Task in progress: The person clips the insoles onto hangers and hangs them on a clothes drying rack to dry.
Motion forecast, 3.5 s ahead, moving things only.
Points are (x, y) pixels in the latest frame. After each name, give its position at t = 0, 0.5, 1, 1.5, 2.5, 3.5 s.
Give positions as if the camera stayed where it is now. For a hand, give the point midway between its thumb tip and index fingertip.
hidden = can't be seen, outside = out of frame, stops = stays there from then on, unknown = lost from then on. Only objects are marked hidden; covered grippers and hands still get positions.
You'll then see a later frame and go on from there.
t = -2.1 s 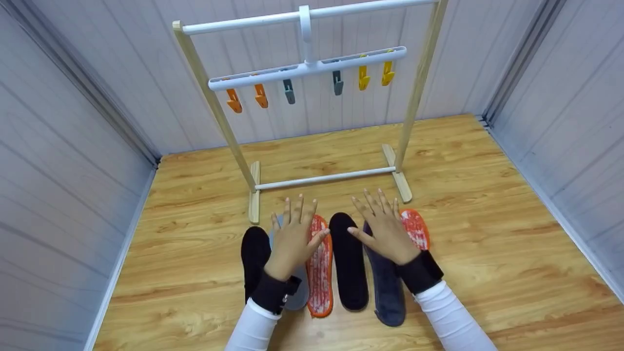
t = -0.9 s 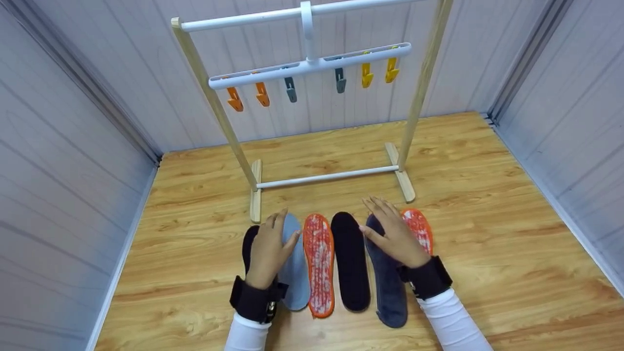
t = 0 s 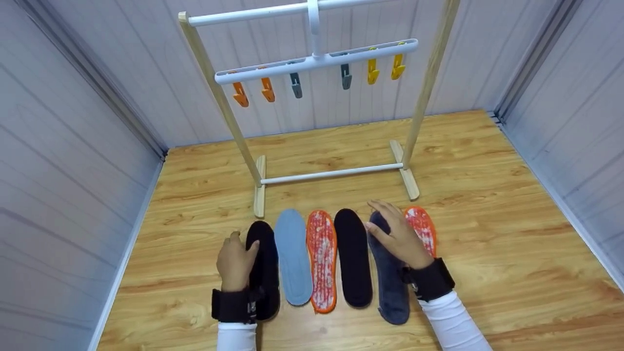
black insole: (264, 269) (267, 269) (267, 265) (265, 264) (246, 257) (272, 184)
left hand: (246, 236) (254, 251) (254, 251) (252, 251) (233, 229) (257, 178)

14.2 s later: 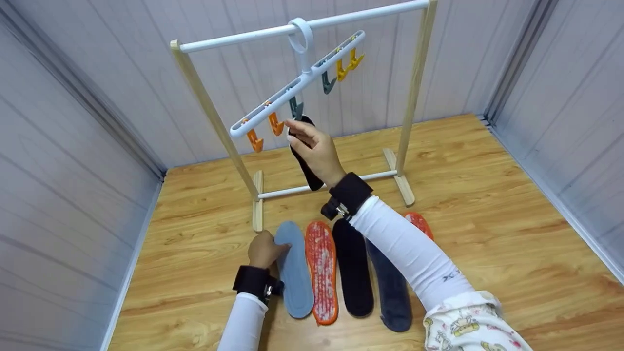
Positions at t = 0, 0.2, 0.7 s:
right hand: (286, 128) (284, 127) (279, 116)

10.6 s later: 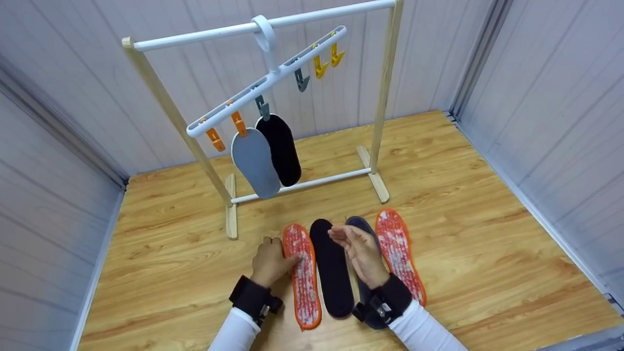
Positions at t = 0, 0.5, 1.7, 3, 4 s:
orange patterned insole: (302, 275) (302, 275) (296, 277) (276, 247) (278, 240)
left hand: (288, 251) (289, 250) (282, 247) (250, 232) (248, 231)
right hand: (336, 227) (340, 231) (345, 228) (281, 187) (232, 147)

